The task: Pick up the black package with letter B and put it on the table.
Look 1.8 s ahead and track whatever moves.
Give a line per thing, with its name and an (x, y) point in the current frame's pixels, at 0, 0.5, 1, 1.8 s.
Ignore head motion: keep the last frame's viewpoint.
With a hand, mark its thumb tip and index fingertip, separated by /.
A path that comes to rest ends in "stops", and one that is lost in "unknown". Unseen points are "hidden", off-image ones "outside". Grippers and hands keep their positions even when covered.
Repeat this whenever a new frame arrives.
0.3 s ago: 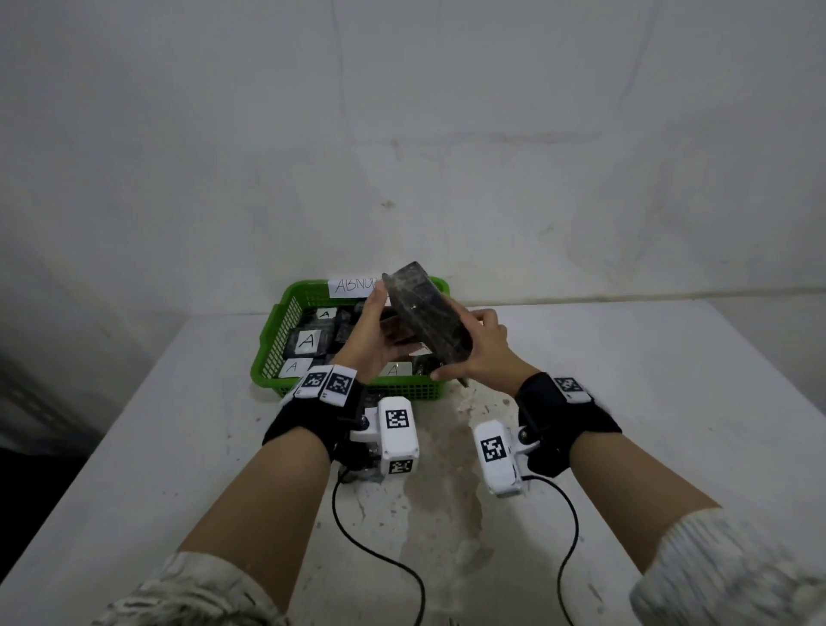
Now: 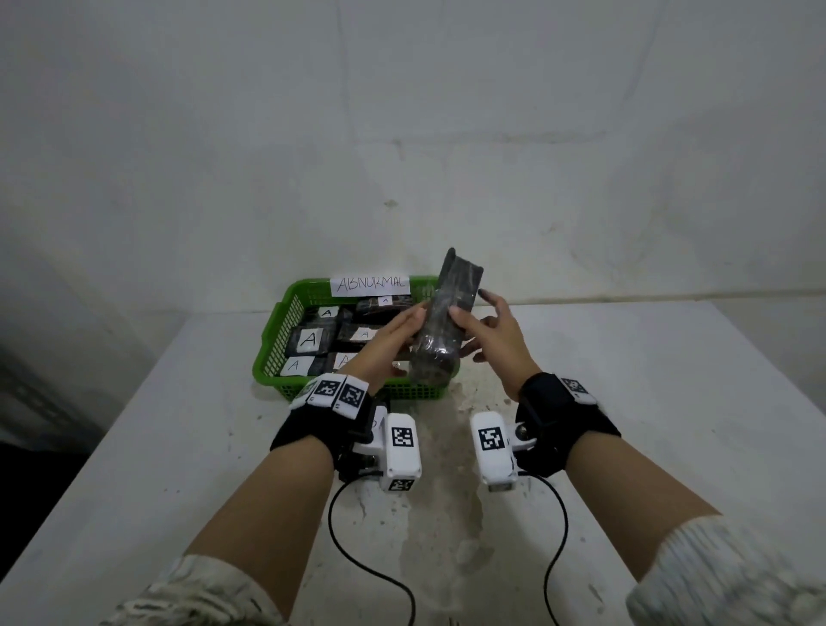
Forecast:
black wrapped package with letter B label: (445, 318) (443, 334) (435, 331) (453, 402)
left hand: (432, 305)/(439, 303) (433, 319)/(434, 319) (433, 323)/(421, 314) (405, 421)/(403, 388)
right hand: (454, 307)/(471, 294) (434, 320)/(449, 296) (439, 338)/(444, 294) (501, 390)/(490, 395)

